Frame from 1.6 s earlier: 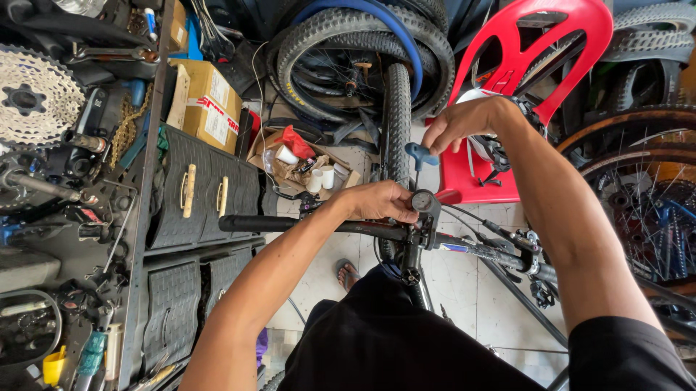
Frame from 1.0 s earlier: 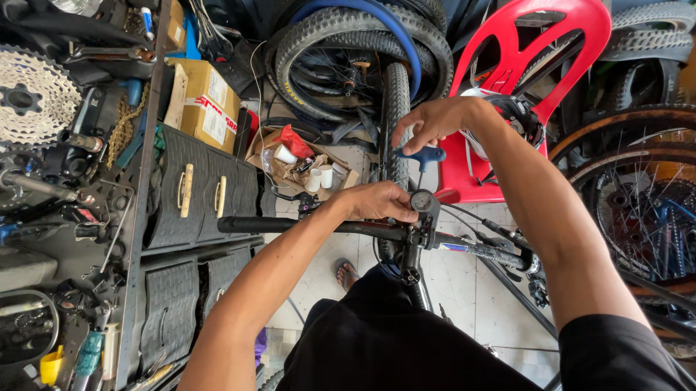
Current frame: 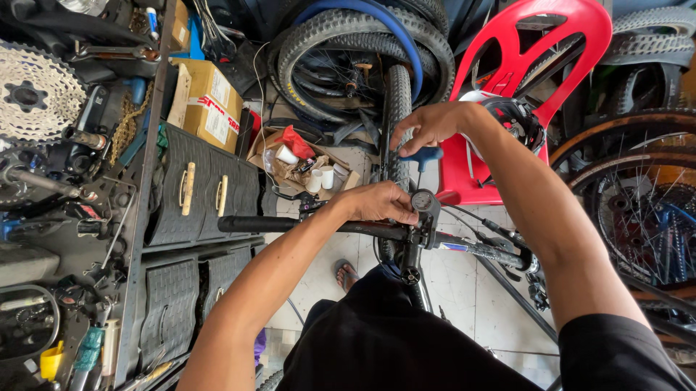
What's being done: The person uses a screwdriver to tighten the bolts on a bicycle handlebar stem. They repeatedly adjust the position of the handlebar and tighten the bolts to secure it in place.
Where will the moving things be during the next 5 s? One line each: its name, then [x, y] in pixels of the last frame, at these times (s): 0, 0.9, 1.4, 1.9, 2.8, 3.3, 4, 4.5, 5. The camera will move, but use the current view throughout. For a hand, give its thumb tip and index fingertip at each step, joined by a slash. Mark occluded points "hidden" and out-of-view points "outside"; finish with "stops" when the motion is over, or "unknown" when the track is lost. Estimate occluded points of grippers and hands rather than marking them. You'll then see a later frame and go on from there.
blue T-handle hex key: [422, 156] [418, 157] [419, 156] [418, 157] [417, 157] [416, 155] [422, 157] [406, 156] [416, 157]
right hand: [407, 154]/[398, 151] [402, 154]/[393, 150] [429, 144]/[416, 142] [397, 154]/[394, 157] [392, 155]/[383, 154] [426, 143]/[414, 142] [416, 139]/[428, 149] [411, 154]/[397, 148] [401, 153]/[397, 147]

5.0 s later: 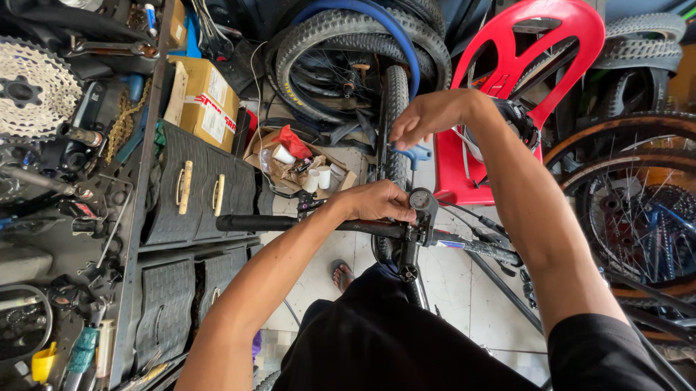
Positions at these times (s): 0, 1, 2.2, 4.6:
left hand: [414, 218]/[414, 222] [413, 216]/[414, 220] [397, 244]/[413, 223] [151, 287]/[145, 282]
right hand: [399, 152]/[394, 146] [414, 156]/[434, 156] [408, 151]/[403, 157] unknown

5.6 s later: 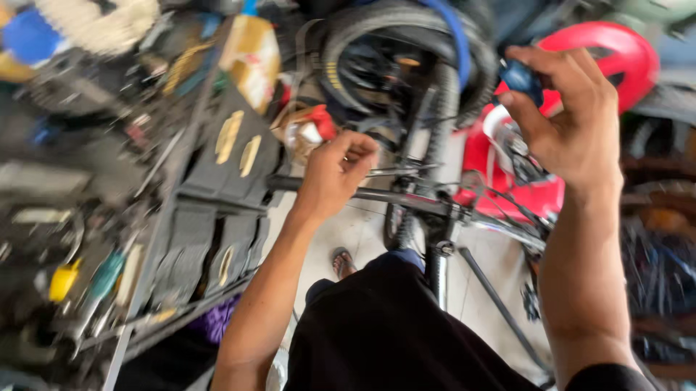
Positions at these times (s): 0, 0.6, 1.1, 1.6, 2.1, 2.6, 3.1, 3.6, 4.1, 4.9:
blue T-handle hex key: [520, 80] [590, 121] [539, 130] [522, 134] [510, 129] [483, 136] [484, 135] [482, 138] [468, 150] [469, 152]
bicycle with black handlebar: [437, 212] [447, 229] [449, 230] [444, 231] [442, 231] [437, 233] [438, 233] [441, 230] stops
left hand: [372, 159]/[369, 150] [449, 206]/[458, 183] [465, 220]/[471, 189] [462, 224]/[464, 195] [459, 226]/[464, 185] [453, 224]/[461, 189] [452, 223]/[462, 188] [454, 222]/[468, 197] [455, 215]/[463, 213] [468, 176]/[466, 195]
right hand: [508, 96]/[519, 60] [578, 133]/[590, 107] [532, 138]/[541, 113] [521, 141]/[516, 120] [511, 137]/[504, 115] [484, 140]/[473, 122] [484, 142]/[474, 122] [483, 144]/[471, 125] [471, 156]/[456, 139] [473, 157]/[458, 141]

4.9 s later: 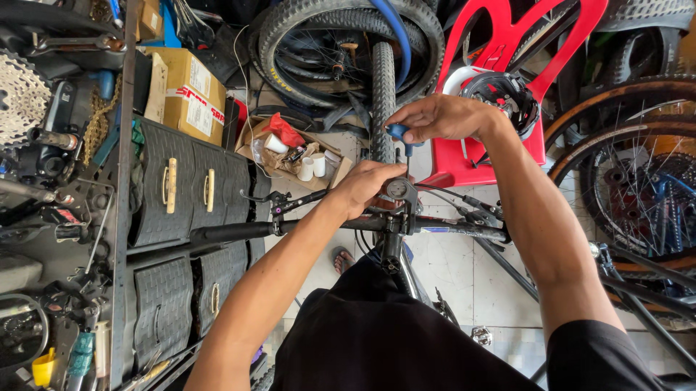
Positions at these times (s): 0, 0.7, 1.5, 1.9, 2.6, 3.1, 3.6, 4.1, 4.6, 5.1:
blue T-handle hex key: [401, 135] [406, 136] [414, 141] stops
left hand: [404, 163]/[410, 181] [411, 164]/[410, 171] [414, 172]/[414, 181] [412, 177]/[413, 185] [414, 178]/[415, 186] [415, 166]/[412, 179] [417, 172]/[415, 183] [416, 179]/[413, 188] stops
right hand: [406, 140]/[389, 126] [400, 128]/[393, 133] [425, 135]/[407, 130] [412, 136]/[400, 142] [385, 135]/[376, 135] [423, 127]/[425, 131] [400, 108]/[395, 140] [399, 95]/[397, 138] [436, 84]/[433, 132] [435, 95]/[433, 134]

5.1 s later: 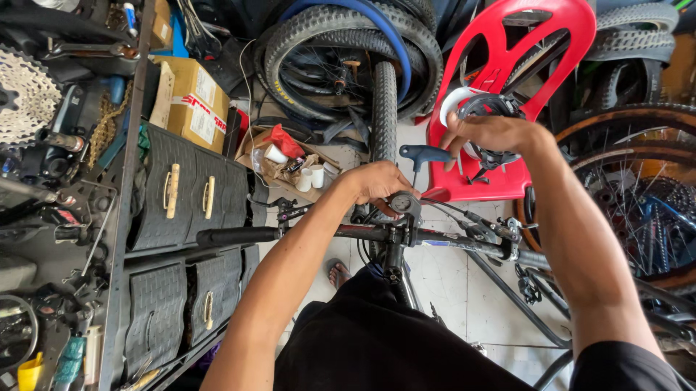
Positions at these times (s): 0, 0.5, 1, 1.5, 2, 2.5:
right hand: [445, 114]/[440, 151] [422, 120]/[419, 158] [400, 112]/[388, 148] [436, 102]/[419, 140] [434, 143]/[449, 163] [428, 161]/[427, 142]

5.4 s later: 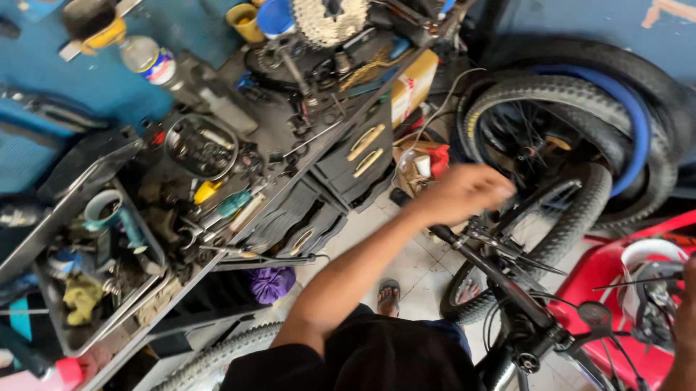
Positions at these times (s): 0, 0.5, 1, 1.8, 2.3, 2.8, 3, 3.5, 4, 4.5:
blue T-handle hex key: hidden hidden hidden outside outside outside [689, 345] [664, 330] [652, 333] [616, 322]
bicycle with black handlebar: [530, 320] [530, 320] [530, 320] [530, 320] [530, 320] [523, 356] [518, 355] [514, 356] [509, 357] [504, 354]
left hand: [504, 194]/[509, 190] [271, 161]/[272, 156] [281, 170]/[276, 166] [286, 151]/[281, 155] [570, 263]/[582, 262] [538, 334]/[550, 330] [536, 353]/[546, 343] [534, 359]/[538, 345] [530, 361]/[524, 345] [520, 354]/[519, 356]

